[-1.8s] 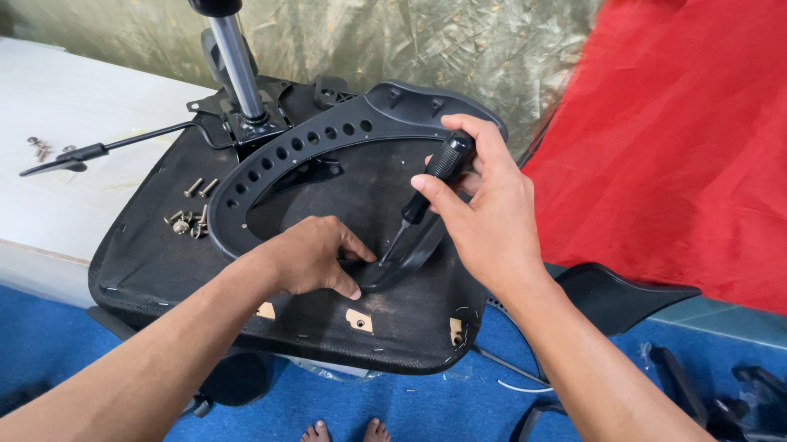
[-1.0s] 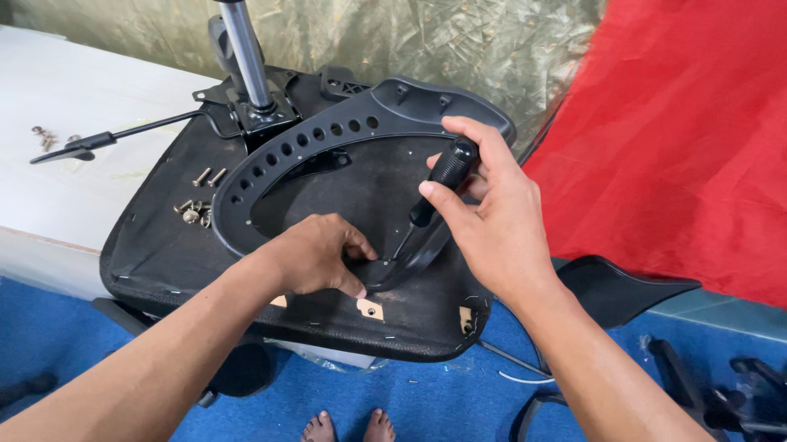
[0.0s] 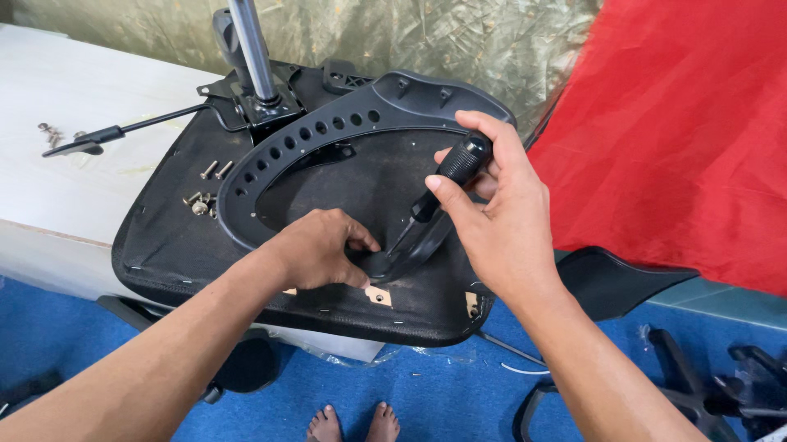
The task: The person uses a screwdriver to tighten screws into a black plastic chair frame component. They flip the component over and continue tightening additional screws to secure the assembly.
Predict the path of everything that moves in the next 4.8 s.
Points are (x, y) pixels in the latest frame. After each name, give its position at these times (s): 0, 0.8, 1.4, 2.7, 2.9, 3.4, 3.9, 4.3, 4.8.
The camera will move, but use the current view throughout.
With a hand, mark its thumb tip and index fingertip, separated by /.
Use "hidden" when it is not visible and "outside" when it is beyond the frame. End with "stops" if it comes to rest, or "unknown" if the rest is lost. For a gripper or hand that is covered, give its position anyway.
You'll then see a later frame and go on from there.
black-handled screwdriver: (433, 196) (435, 199) (422, 197) (424, 199) (423, 198) (417, 201) (427, 202) (428, 197) (432, 198)
black plastic loop armrest with holes: (354, 108) (336, 107) (332, 111) stops
right hand: (434, 187)/(461, 121) (438, 179)/(472, 112) (425, 170)/(441, 116) (431, 159)/(441, 110) (429, 164)/(435, 117) (417, 171)/(423, 124) (438, 169)/(448, 107) (434, 160)/(443, 116) (439, 158)/(454, 122)

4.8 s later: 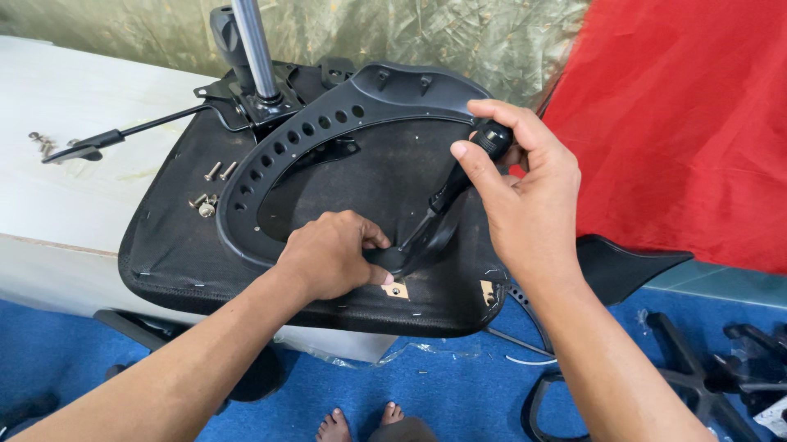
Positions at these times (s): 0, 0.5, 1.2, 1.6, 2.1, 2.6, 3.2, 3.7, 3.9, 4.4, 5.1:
black-handled screwdriver: (451, 188) (445, 185) (438, 186) (437, 183) (443, 186) (443, 188) (441, 190) (438, 187) (436, 189) (438, 190) (443, 188)
right hand: (457, 147)/(471, 112) (453, 150)/(464, 100) (454, 153)/(452, 112) (452, 150)/(454, 101) (462, 149)/(457, 108) (455, 143)/(451, 107) (449, 149)/(453, 115) (451, 148)/(450, 110) (445, 143)/(441, 109) (444, 147)/(446, 112) (450, 145)/(452, 115)

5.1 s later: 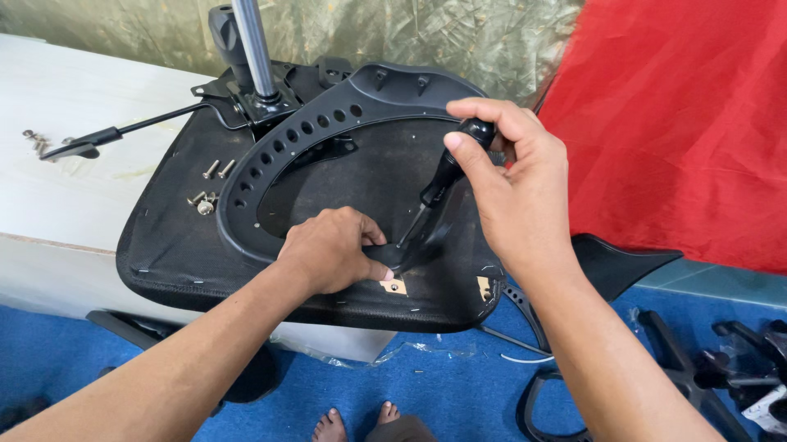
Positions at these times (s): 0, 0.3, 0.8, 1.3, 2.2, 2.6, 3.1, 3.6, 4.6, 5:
right hand: (448, 141)/(450, 112) (447, 145)/(453, 114) (473, 138)/(456, 104) (443, 153)/(453, 93) (442, 145)/(448, 112) (454, 137)/(447, 94) (431, 147)/(441, 108) (452, 145)/(441, 103) (425, 145)/(440, 113) (427, 148)/(433, 109)

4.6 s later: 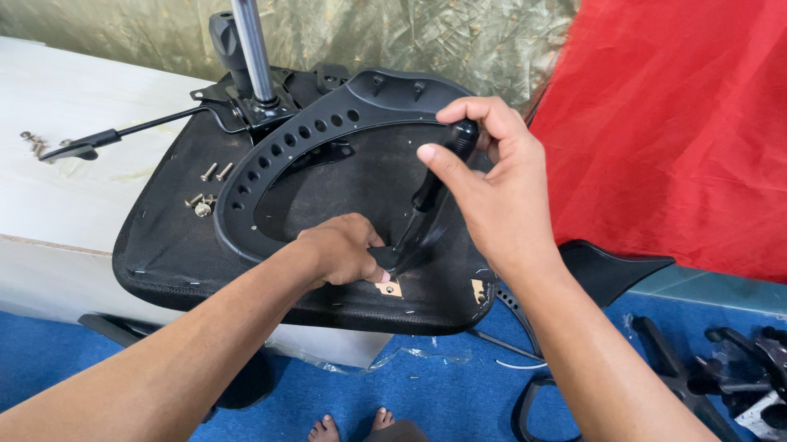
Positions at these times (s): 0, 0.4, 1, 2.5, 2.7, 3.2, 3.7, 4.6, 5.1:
black-handled screwdriver: (430, 188) (432, 189) (436, 191) (447, 192) (447, 191) (446, 192) stops
right hand: (425, 151)/(440, 120) (427, 154)/(433, 116) (462, 163)/(450, 110) (471, 151)/(483, 114) (470, 151)/(482, 114) (466, 149)/(479, 112) (458, 155)/(470, 112) stops

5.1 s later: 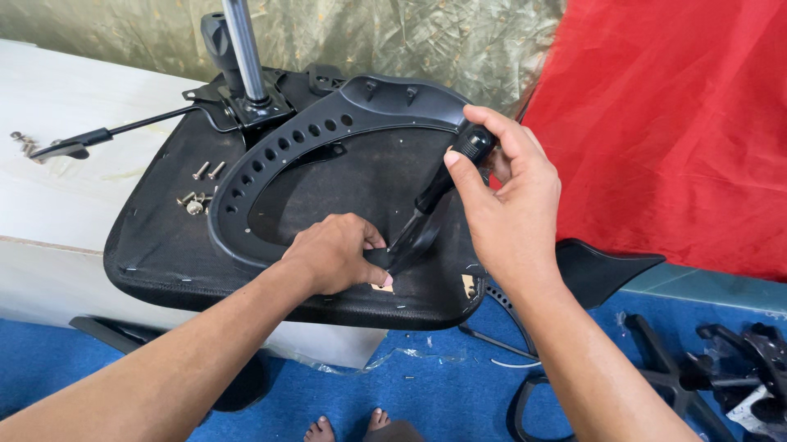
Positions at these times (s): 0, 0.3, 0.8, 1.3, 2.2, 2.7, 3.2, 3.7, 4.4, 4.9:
black-handled screwdriver: (435, 190) (436, 190) (435, 191) (432, 195) (427, 197) (427, 197) (462, 173) (456, 191) (449, 198) (450, 197)
left hand: (384, 285)/(377, 247) (384, 286)/(377, 247) (384, 287)/(376, 248) (385, 286)/(376, 249) (385, 287)/(377, 249) (384, 289)/(376, 250) (387, 270)/(383, 248) (382, 252)/(384, 253) (385, 255)/(380, 257) (383, 249)/(386, 252)
right hand: (451, 155)/(464, 111) (452, 156)/(465, 112) (451, 156)/(465, 111) (436, 161)/(445, 117) (435, 177)/(439, 108) (427, 176)/(453, 101) (470, 148)/(512, 91) (463, 168)/(499, 123) (458, 177)/(492, 137) (461, 177)/(495, 137)

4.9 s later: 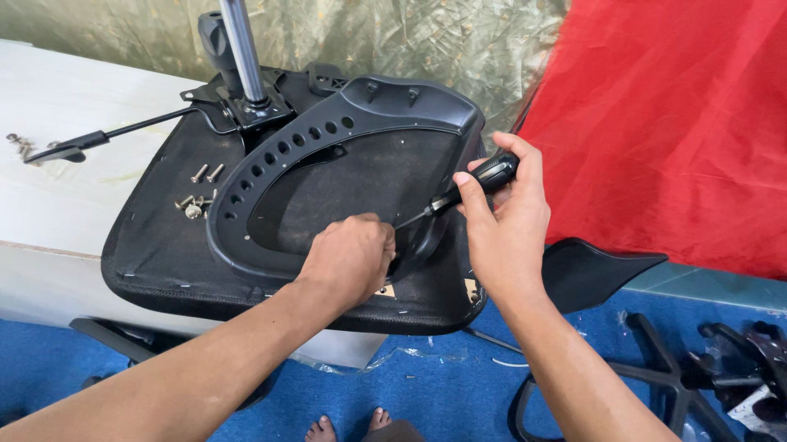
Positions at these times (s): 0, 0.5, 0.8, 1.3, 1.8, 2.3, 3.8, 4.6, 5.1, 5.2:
black-handled screwdriver: (450, 198) (459, 193) (451, 203) (449, 205) (448, 204) (452, 204) (435, 207) (429, 195) (449, 184) (449, 185)
left hand: (383, 250)/(386, 253) (391, 272)/(385, 242) (390, 298)/(375, 250) (389, 294)/(372, 250) (389, 294)/(373, 250) (390, 294)/(374, 250) (390, 294)/(373, 250) (390, 296)/(375, 252) (403, 281)/(381, 242) (403, 277)/(383, 242)
right hand: (461, 178)/(495, 138) (469, 170)/(508, 123) (459, 181)/(493, 130) (456, 180)/(487, 127) (457, 181)/(492, 125) (459, 181)/(497, 127) (438, 175)/(448, 134) (443, 168)/(451, 112) (477, 147)/(492, 98) (477, 147)/(493, 99)

